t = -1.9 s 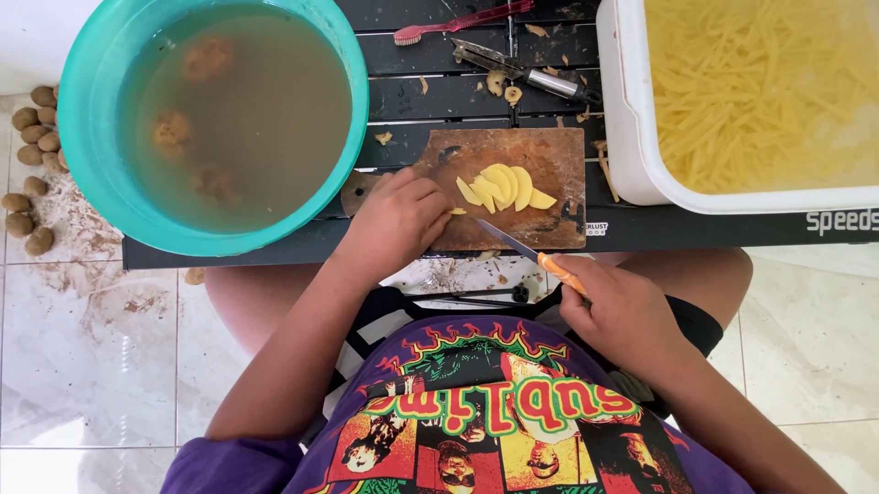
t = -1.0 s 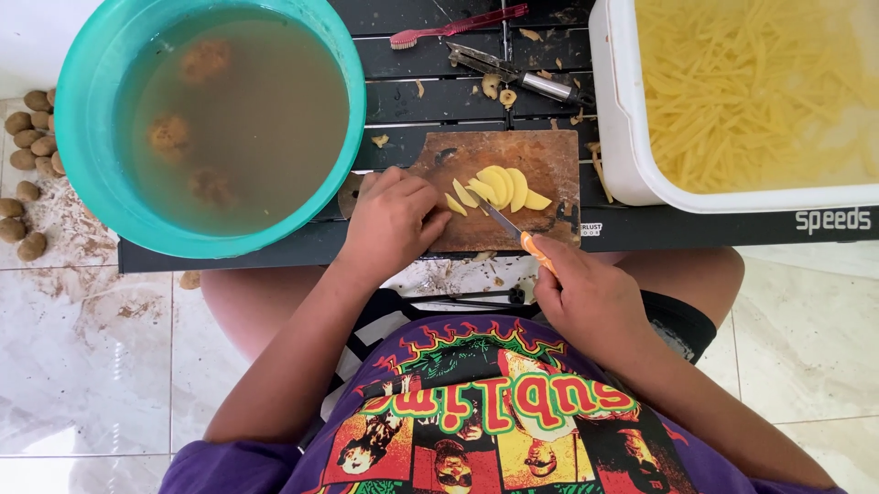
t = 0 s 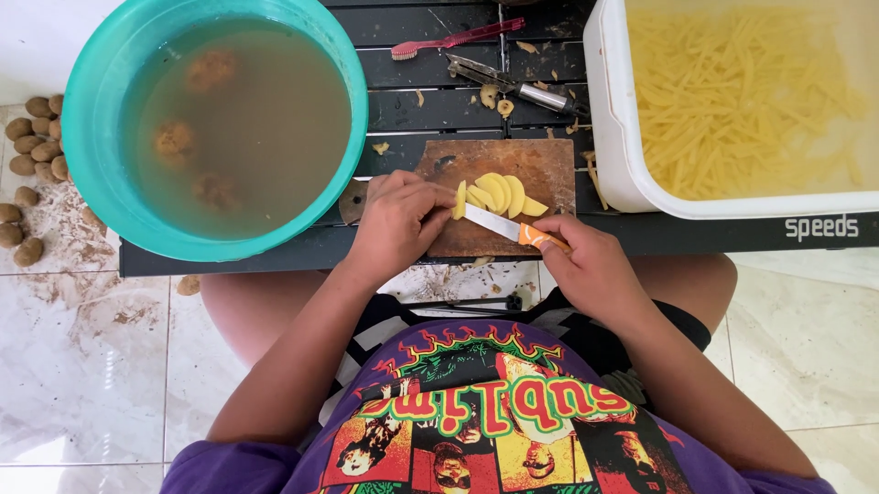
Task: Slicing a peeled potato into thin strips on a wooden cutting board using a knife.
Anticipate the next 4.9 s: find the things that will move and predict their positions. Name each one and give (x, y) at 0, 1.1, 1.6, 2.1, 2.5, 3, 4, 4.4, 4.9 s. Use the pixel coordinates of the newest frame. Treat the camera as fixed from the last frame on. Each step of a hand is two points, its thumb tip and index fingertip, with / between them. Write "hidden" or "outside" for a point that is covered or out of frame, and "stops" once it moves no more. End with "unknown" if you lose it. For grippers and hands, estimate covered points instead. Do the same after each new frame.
orange-handled knife: (516, 231) (789, 162) (539, 246) (501, 240) (496, 242) (485, 242) (484, 240) (484, 241) (501, 262)
small potato slice: (474, 202) (475, 211) (447, 219) (451, 216) (456, 215) stops
left hand: (451, 208)/(452, 207) (469, 213)/(473, 200) (442, 207)/(437, 211) (450, 223)/(446, 214) (455, 220)/(451, 210) (460, 222)/(451, 218) stops
right hand: (544, 244)/(533, 226) (812, 210)/(808, 187) (567, 276)/(565, 251) (519, 277)/(515, 246) (514, 283)/(508, 247) (502, 281)/(497, 254) (502, 280)/(495, 253) (504, 283)/(497, 258) (525, 304)/(517, 276)

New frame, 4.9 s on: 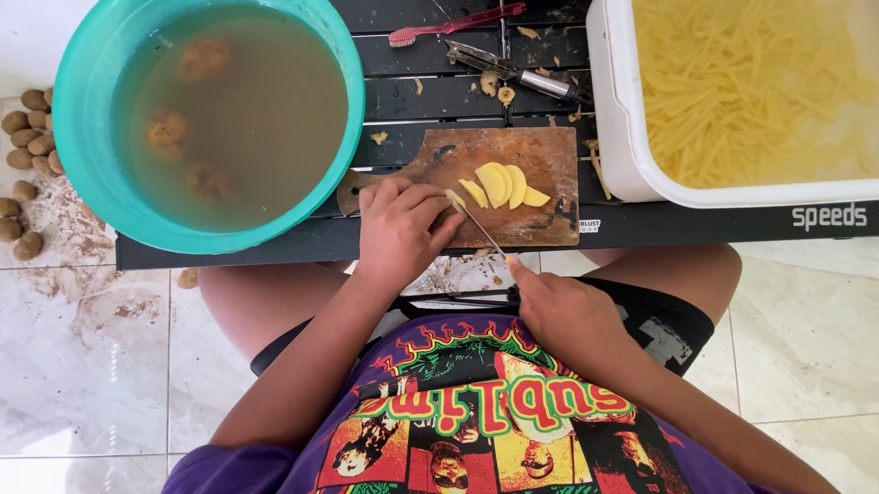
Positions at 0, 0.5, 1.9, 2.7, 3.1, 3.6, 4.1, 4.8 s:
orange-handled knife: (501, 252) (530, 243) (527, 248) (538, 256) (536, 250) (514, 256) (496, 236) (485, 233)
narrow potato slice: (474, 192) (474, 192) (474, 192) (474, 192) (470, 202) (437, 211) (451, 199) (449, 199)
left hand: (459, 212)/(450, 208) (459, 215)/(451, 189) (442, 211)/(444, 203) (496, 139)/(505, 127) (462, 208)/(469, 194) (428, 214)/(432, 207) (444, 207)/(445, 205) (449, 205)/(448, 209)
right hand: (526, 295)/(517, 268) (552, 279)/(545, 246) (559, 281)/(546, 243) (569, 295)/(558, 256) (565, 284)/(557, 249) (542, 289)/(534, 256) (522, 277)/(513, 245) (506, 272)/(498, 243)

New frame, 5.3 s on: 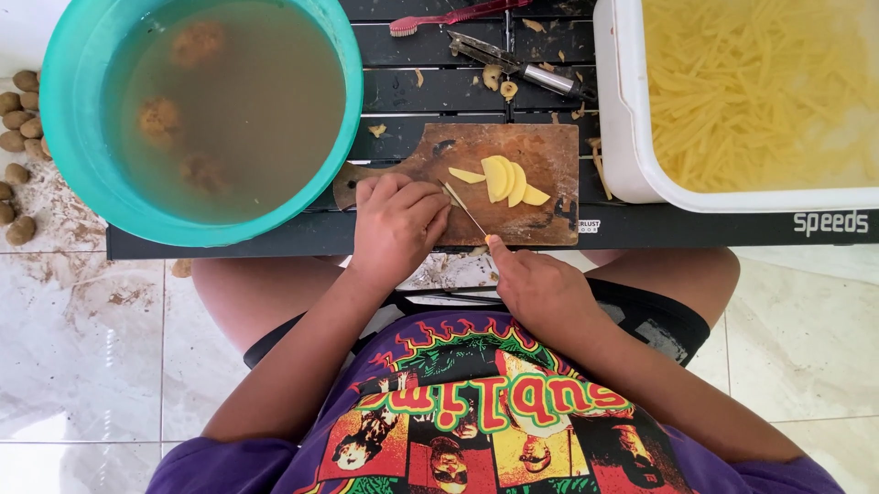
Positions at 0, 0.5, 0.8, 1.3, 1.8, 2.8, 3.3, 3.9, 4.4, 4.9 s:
orange-handled knife: (483, 232) (514, 253) (506, 245) (525, 230) (507, 219) (758, 157) (665, 195) (494, 227) stops
narrow potato slice: (452, 196) (451, 199) (461, 204) (450, 202) (445, 201) (685, 87) hidden hidden hidden hidden
tapered potato slice: (467, 176) (467, 176) (467, 176) (467, 176) (467, 176) (479, 185) (470, 217) (473, 197) (469, 200) (463, 195)
left hand: (448, 201)/(446, 207) (445, 201)/(444, 207) (455, 223)/(468, 200) (440, 192)/(439, 200) (439, 196)/(437, 201) (469, 185)/(471, 169) (457, 205)/(464, 205) (458, 201)/(457, 203) stops
right hand: (506, 272)/(492, 243) (548, 291)/(533, 267) (536, 275)/(518, 257) (558, 248)/(544, 223) (533, 235)/(530, 212) (783, 195)/(798, 166) (693, 238)/(708, 203) (508, 266)/(505, 238) stops

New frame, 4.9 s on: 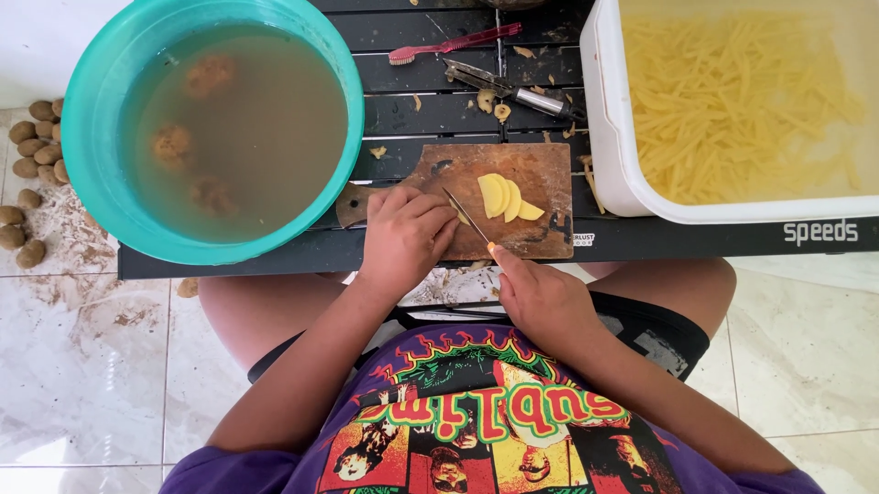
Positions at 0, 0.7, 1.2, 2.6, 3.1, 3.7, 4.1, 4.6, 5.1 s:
orange-handled knife: (485, 239) (483, 242) (494, 250) (564, 239) (815, 156) (603, 224) (507, 245) (501, 240) (493, 241)
tapered potato slice: (456, 209) (460, 210) (460, 208) (507, 205) hidden hidden hidden hidden hidden
large half-moon potato slice: (492, 195) (492, 195) (492, 195) (492, 195) (489, 197) (458, 226) (461, 209) stops
left hand: (456, 215)/(453, 219) (456, 215)/(455, 217) (456, 217)/(455, 219) (456, 214)/(460, 193) (492, 218)/(493, 175) (445, 209)/(452, 216) (452, 222)/(447, 220) (463, 221)/(459, 214) (462, 219)/(460, 214)
right hand: (503, 279)/(497, 253) (502, 281)/(496, 254) (514, 292)/(509, 262) (601, 261)/(581, 235) (843, 205)/(835, 163) (635, 266)/(638, 229) (527, 279)/(526, 249) (517, 279)/(511, 249) (510, 281)/(502, 251)

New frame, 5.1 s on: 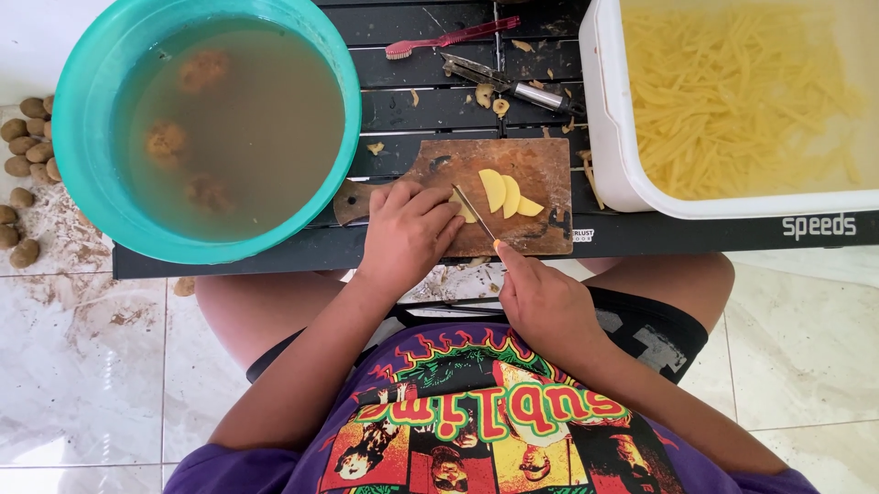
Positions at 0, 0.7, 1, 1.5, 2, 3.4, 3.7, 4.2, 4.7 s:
orange-handled knife: (492, 237) (495, 247) (501, 246) (491, 241) (489, 239) (487, 245) (484, 239) (517, 252) (535, 226)
right hand: (509, 277)/(502, 247) (513, 291)/(505, 261) (517, 288)/(511, 261) (507, 280)/(502, 253) (508, 282)/(499, 258) (507, 285)/(499, 260) (501, 279)/(494, 251) (540, 284)/(534, 260) (562, 239)/(553, 223)

